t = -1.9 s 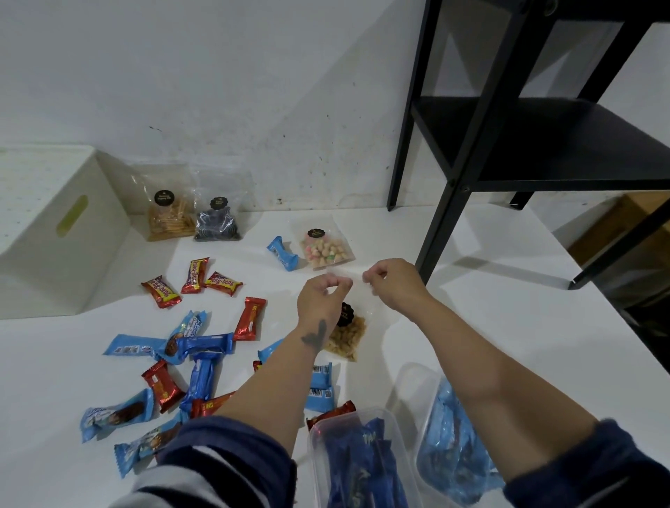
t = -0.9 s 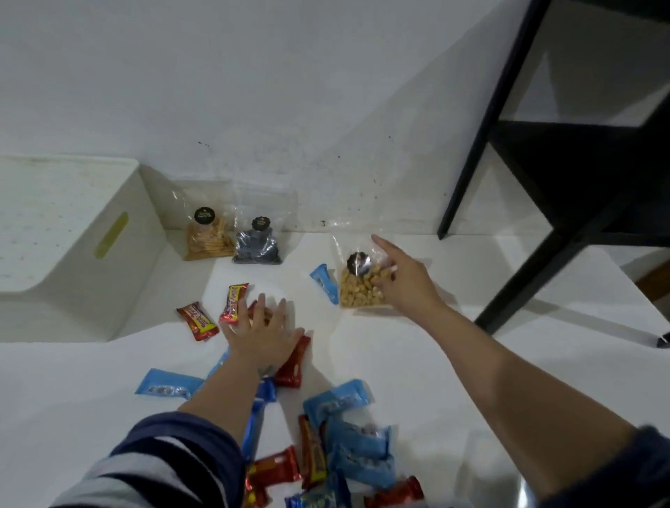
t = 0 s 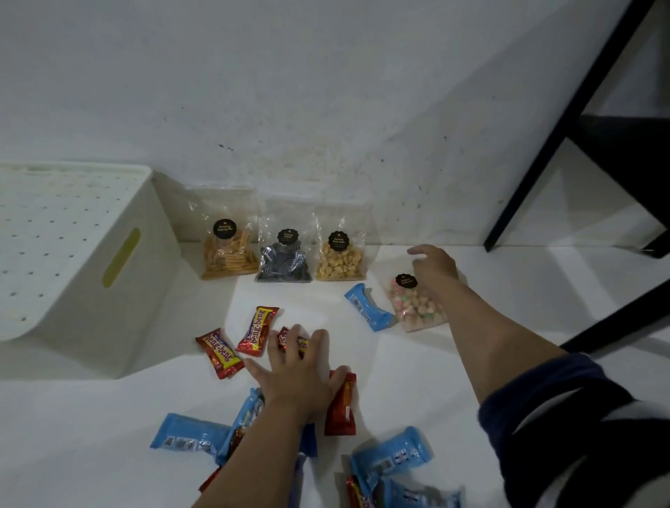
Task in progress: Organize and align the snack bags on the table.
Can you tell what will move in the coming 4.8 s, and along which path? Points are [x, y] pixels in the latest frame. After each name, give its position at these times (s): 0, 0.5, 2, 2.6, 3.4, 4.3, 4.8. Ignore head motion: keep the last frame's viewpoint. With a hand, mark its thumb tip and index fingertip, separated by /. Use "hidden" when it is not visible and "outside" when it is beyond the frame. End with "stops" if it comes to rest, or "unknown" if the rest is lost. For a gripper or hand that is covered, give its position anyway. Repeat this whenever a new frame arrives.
clear bag of pastel marshmallows: [415, 299] [425, 331] [500, 467] [512, 482] [501, 468] [517, 461] [521, 455]
left hand: [345, 361]/[321, 325] [438, 360]/[389, 314] [514, 396]/[505, 388] [516, 392]/[533, 410] [500, 384]/[520, 400] [545, 386]/[527, 389] [542, 383]/[546, 396]
right hand: [423, 263]/[408, 253] [459, 316]/[466, 274] [561, 414]/[553, 413] [545, 406]/[543, 415] [566, 411]/[546, 404] [572, 397]/[558, 404] [553, 376]/[548, 389]

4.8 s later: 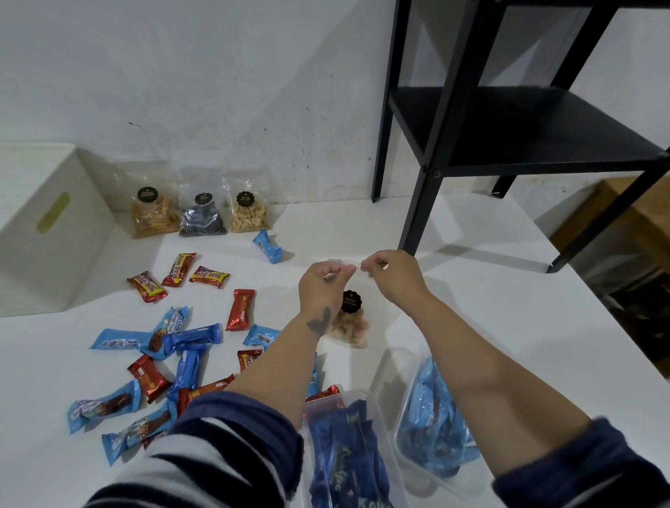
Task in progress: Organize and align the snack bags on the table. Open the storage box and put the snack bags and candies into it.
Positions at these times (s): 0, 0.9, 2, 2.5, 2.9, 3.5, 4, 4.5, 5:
clear bag of pastel marshmallows: [350, 316] [313, 236] [294, 207] stops
white perforated box lid: [25, 176] [25, 176] [25, 176] [25, 176] [25, 176] [80, 216] [105, 231] [65, 204] [32, 330]
left hand: [353, 264]/[352, 269] [315, 316]/[287, 279] [286, 301]/[286, 293] [43, 319]/[66, 301] outside outside outside outside outside
right hand: [365, 261]/[361, 269] [334, 236]/[324, 206] [305, 289]/[313, 273] [93, 337]/[142, 298] outside outside/[15, 194] outside/[49, 169] outside outside

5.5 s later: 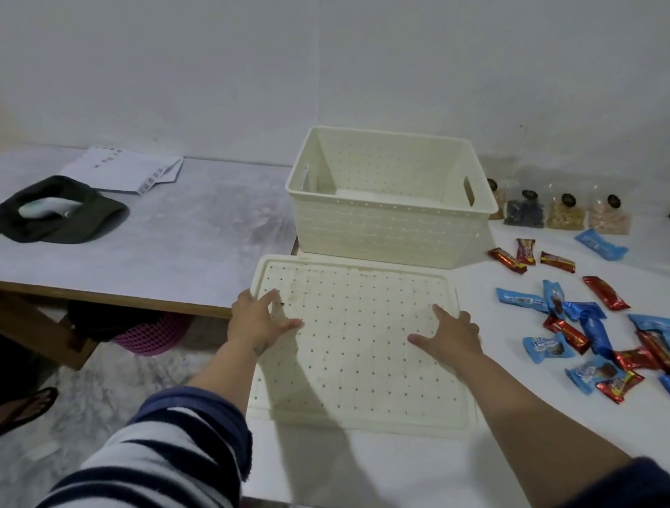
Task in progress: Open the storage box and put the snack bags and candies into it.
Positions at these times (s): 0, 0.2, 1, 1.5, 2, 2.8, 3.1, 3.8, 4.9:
clear bag of orange snack sticks: [495, 197] [495, 197] [495, 197] [495, 197] [487, 199] [459, 126] [368, 166] [341, 189] [332, 188]
clear bag of dark cookies: [526, 205] [526, 205] [526, 205] [526, 205] [518, 209] [522, 126] [433, 160] [380, 186] [389, 183]
white perforated box lid: [358, 340] [356, 344] [401, 296] stops
left hand: [303, 319]/[277, 293] [301, 320]/[277, 298] [496, 266]/[487, 257] [512, 208]/[504, 200] [486, 210]/[474, 179] [454, 134]/[443, 91] [360, 173]/[354, 135] [327, 191]/[326, 161] [541, 187]/[544, 172]
right hand: [408, 334]/[436, 303] [406, 337]/[431, 311] [557, 284]/[563, 275] [556, 218]/[554, 204] [541, 210]/[536, 190] [550, 119]/[545, 90] [459, 155]/[448, 133] [390, 185]/[392, 168] [614, 196]/[608, 188]

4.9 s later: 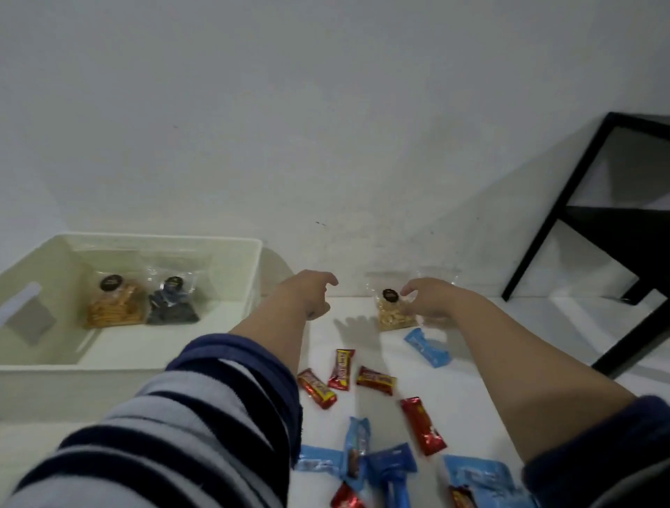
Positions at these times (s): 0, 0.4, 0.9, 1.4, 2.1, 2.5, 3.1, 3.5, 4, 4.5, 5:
clear bag of yellow nut snacks: [394, 306] [393, 305] [390, 308] [342, 257] [165, 287] [187, 297] [181, 306] stops
clear bag of pastel marshmallows: [440, 304] [439, 304] [439, 308] [418, 253] [191, 270] [206, 295] [181, 290] stops
left hand: [326, 301]/[335, 279] [393, 312]/[379, 282] [379, 315]/[378, 284] [333, 267]/[327, 226] [134, 295]/[152, 252] [158, 305]/[180, 272] [162, 286]/[173, 261] [286, 289]/[290, 268] [530, 456]/[507, 416] outside outside
right hand: [400, 309]/[403, 294] [450, 307]/[449, 286] [456, 306]/[450, 280] [437, 248]/[429, 214] [224, 257]/[222, 233] [230, 288]/[238, 268] [212, 273]/[217, 252] [330, 307]/[337, 285] outside/[651, 455] outside outside

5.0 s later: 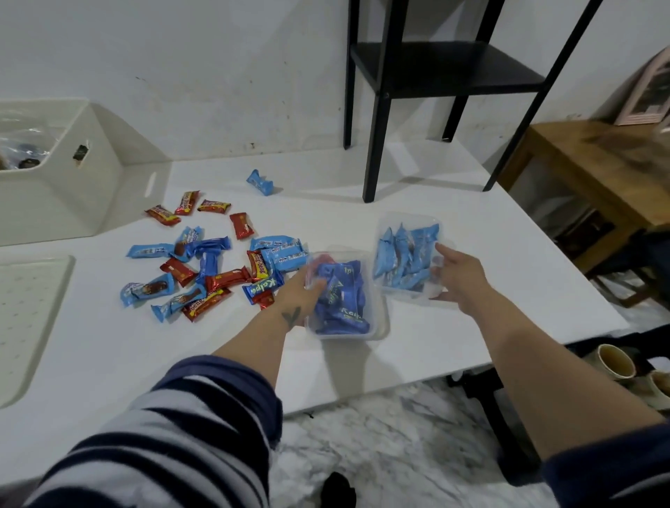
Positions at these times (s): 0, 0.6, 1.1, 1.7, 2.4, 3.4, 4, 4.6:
clear tub of dark blue candies: [341, 296] [341, 332] [321, 314] [26, 174] hidden hidden hidden hidden
clear tub of light blue candies: [406, 257] [341, 288] [317, 269] [18, 124] outside [37, 168] [30, 163] [30, 163]
left hand: [327, 275]/[321, 259] [327, 278]/[300, 252] [312, 261]/[280, 237] [22, 115]/outside outside [32, 177]/[29, 145] [46, 130]/[52, 118] [183, 233]/[181, 218]
right hand: [429, 272]/[436, 246] [367, 291]/[375, 260] [329, 259]/[353, 230] [46, 113]/[95, 83] [6, 160]/[28, 143] [39, 145]/[64, 113] [90, 152]/[103, 143] [235, 233]/[244, 223]

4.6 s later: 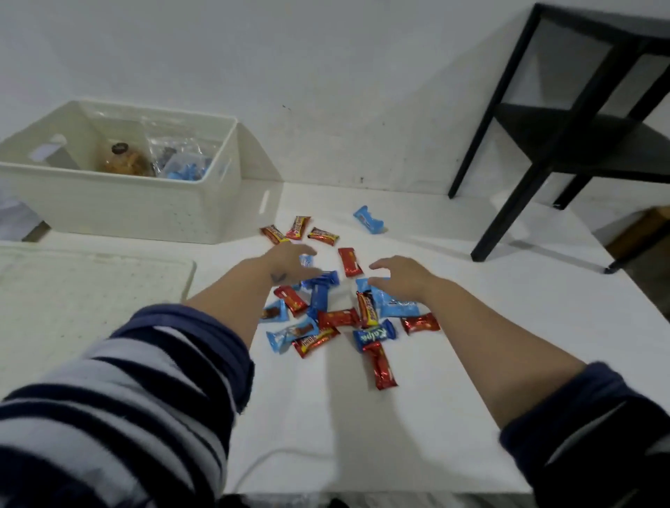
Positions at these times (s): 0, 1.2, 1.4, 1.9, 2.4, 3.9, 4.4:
handful of blue, red and yellow candies: [297, 319] [319, 290] [317, 290] [302, 297] [305, 316] [33, 82] [71, 159]
handful of candies with blue Kalpa bar: [378, 320] [360, 287] [353, 286] [360, 294] [353, 317] [108, 114] [111, 163]
left hand: [320, 270]/[313, 251] [340, 296]/[325, 277] [330, 296]/[321, 280] [308, 304]/[303, 286] [310, 327]/[303, 308] [59, 101]/[55, 86] [84, 147]/[74, 136]
right hand: [367, 279]/[369, 267] [351, 290]/[352, 271] [355, 287]/[350, 269] [359, 305]/[358, 280] [352, 322]/[354, 301] [122, 115]/[112, 104] [102, 165]/[113, 146]

